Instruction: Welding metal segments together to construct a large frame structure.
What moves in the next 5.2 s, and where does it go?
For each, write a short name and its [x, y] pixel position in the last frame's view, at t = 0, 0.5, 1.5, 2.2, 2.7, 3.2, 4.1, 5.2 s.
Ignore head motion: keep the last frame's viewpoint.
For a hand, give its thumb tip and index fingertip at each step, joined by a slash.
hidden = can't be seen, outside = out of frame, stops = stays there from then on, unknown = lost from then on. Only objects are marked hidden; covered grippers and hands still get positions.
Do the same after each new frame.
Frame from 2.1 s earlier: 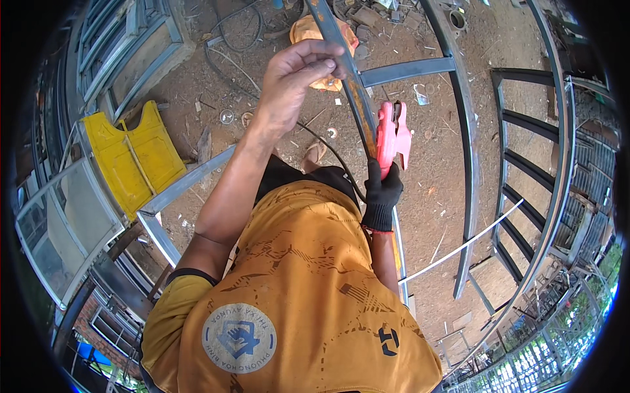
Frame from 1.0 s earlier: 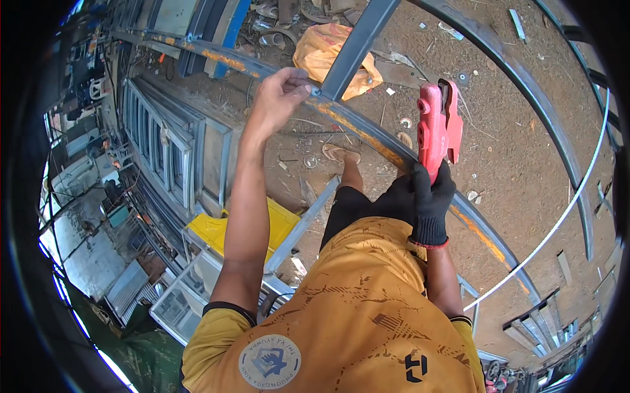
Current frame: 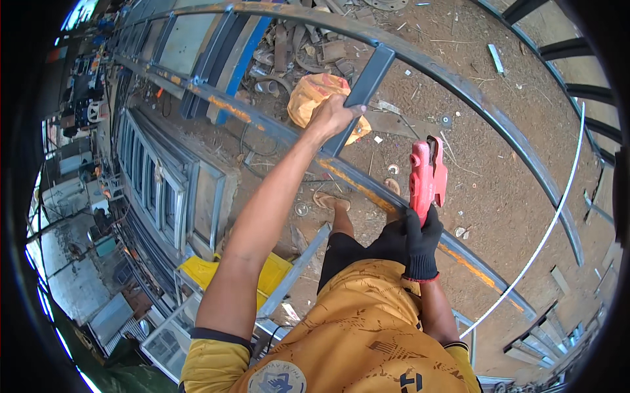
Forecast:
red welding electrode holder: [426, 181] [387, 189] [388, 187] [385, 182] [464, 150] [439, 92] [431, 88] [433, 145]
black welding cable: hidden [339, 192] [369, 203] [367, 208] [368, 219] [366, 220] [367, 218] [380, 207]
left hand: [364, 107]/[352, 108] [247, 127]/[274, 108] [304, 148]/[330, 135] [289, 163]/[315, 146] [230, 208]/[242, 196] [266, 197]/[279, 182] [287, 204]/[295, 192] [301, 200]/[310, 187]
right hand: [408, 211]/[413, 208] [386, 220]/[401, 206] [388, 215]/[404, 205] [387, 214]/[403, 203] [457, 176]/[452, 183] [433, 108]/[434, 126] [423, 109]/[431, 129] [428, 168]/[426, 169]

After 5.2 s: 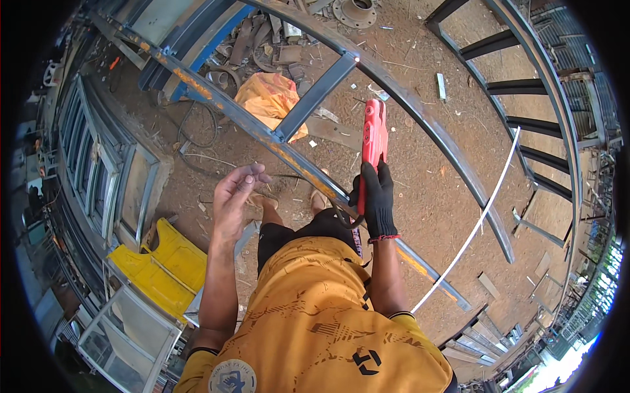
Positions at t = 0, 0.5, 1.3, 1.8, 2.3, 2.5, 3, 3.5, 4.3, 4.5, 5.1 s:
red welding electrode holder: [373, 143] [370, 108] [341, 173] [326, 171] [322, 168] [321, 166] [349, 166] [422, 162] [469, 106] [408, 112] [397, 93]
black welding cable: [320, 195] [316, 191] [305, 186] [291, 175] [285, 174] [285, 173] [286, 171] [318, 224] [368, 225] [377, 240] [386, 231]
left hand: [252, 177]/[260, 167] [268, 180]/[276, 172] [248, 180]/[255, 172] [247, 177]/[253, 169] [242, 180]/[249, 172] [244, 179]/[250, 170] [246, 175]/[252, 166] [308, 212]/[313, 208] [326, 233]/[318, 226] [362, 247]/[354, 241] [379, 238]/[370, 233]
right hand: [367, 162]/[364, 165] [360, 125]/[351, 136] [345, 190]/[336, 202] [326, 192]/[322, 201] [325, 189]/[323, 200] [326, 188]/[324, 200] [355, 190]/[346, 198] [433, 174]/[407, 163] [470, 142]/[476, 129] [423, 131]/[432, 121] [411, 109]/[421, 104]

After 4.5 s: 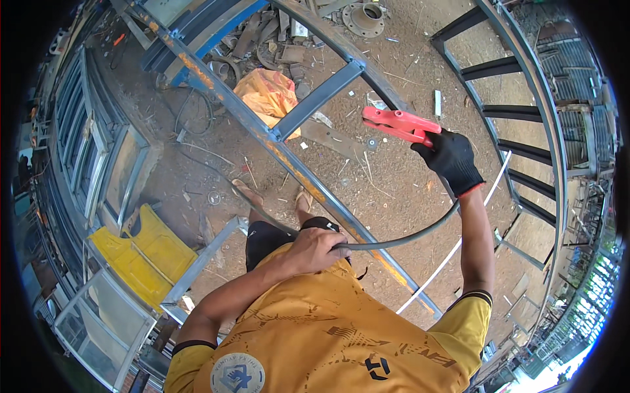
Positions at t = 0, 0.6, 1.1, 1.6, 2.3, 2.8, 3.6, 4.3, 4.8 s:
red welding electrode holder: [406, 126] [397, 106] [393, 102] [393, 100] [403, 121] [457, 120] [464, 122] [428, 155] [332, 137]
black welding cable: [362, 247] [371, 238] [368, 235] [366, 232] [354, 241] [323, 231] [322, 225] [346, 200] [247, 173]
left hand: [347, 253]/[339, 245] [364, 245]/[355, 239] [360, 241]/[352, 236] [356, 239]/[348, 234] [344, 246]/[335, 242] [298, 237]/[293, 235] [290, 220]/[292, 215] [228, 193]/[231, 192] [219, 169]/[223, 167]
right hand: [418, 146]/[427, 137] [409, 123]/[419, 119] [406, 117]/[417, 114] [405, 115]/[415, 112] [411, 142]/[421, 135] [443, 129]/[437, 138] [442, 126]/[437, 137] [424, 159]/[400, 152] [346, 144]/[318, 129]

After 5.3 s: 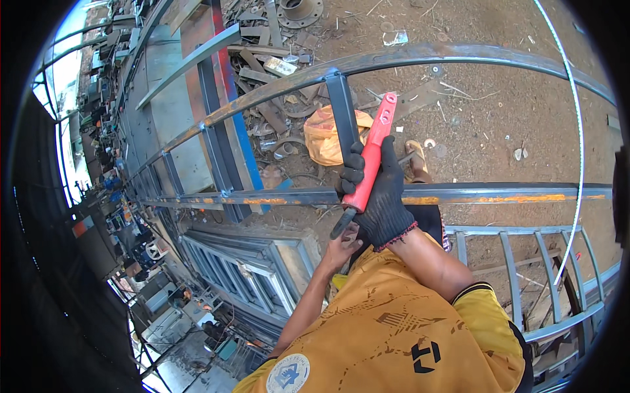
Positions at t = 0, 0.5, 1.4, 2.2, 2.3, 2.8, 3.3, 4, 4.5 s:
red welding electrode holder: [374, 147] [370, 139] [346, 125] [343, 125] [352, 129] [405, 139] [410, 122] [482, 141] [520, 159]
black welding cable: [340, 227] [313, 228] [289, 223] [289, 227] [291, 231] [331, 236] [380, 233] [434, 173] [473, 211]
left hand: [359, 244]/[356, 229] [317, 241]/[315, 243] [288, 242]/[290, 247] [290, 243]/[292, 250] [294, 244]/[293, 250] [336, 245]/[326, 244] [383, 234]/[381, 222] [348, 217]/[345, 208] [362, 222]/[358, 214]
right hand: [393, 140]/[358, 148] [389, 127]/[355, 131] [364, 114]/[334, 129] [360, 113]/[334, 125] [371, 118]/[342, 130] [421, 129]/[389, 141] [420, 117]/[399, 142] [470, 163]/[474, 170] [498, 174]/[502, 177]

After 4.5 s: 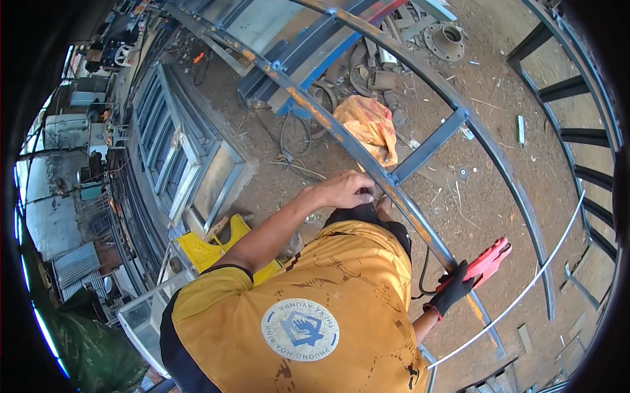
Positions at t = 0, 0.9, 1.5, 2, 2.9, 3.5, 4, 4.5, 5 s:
red welding electrode holder: [482, 265] [478, 251] [485, 248] [487, 247] stops
black welding cable: [424, 267] [419, 236] [425, 247] [421, 246] [417, 243] stops
left hand: [365, 200]/[366, 192] [378, 179]/[382, 173] [380, 189]/[388, 184] [367, 201]/[373, 194] [360, 185]/[367, 182] [353, 186]/[361, 179] [348, 182]/[349, 181] [345, 183]/[347, 183] [341, 186]/[343, 185]
right hand: [463, 261]/[461, 266] [459, 251]/[454, 256] [467, 244]/[457, 251] [468, 243]/[459, 249] [471, 242]/[462, 247] [471, 241]/[465, 245] [471, 245]/[465, 247] [469, 241]/[470, 244] [472, 244]/[470, 246]

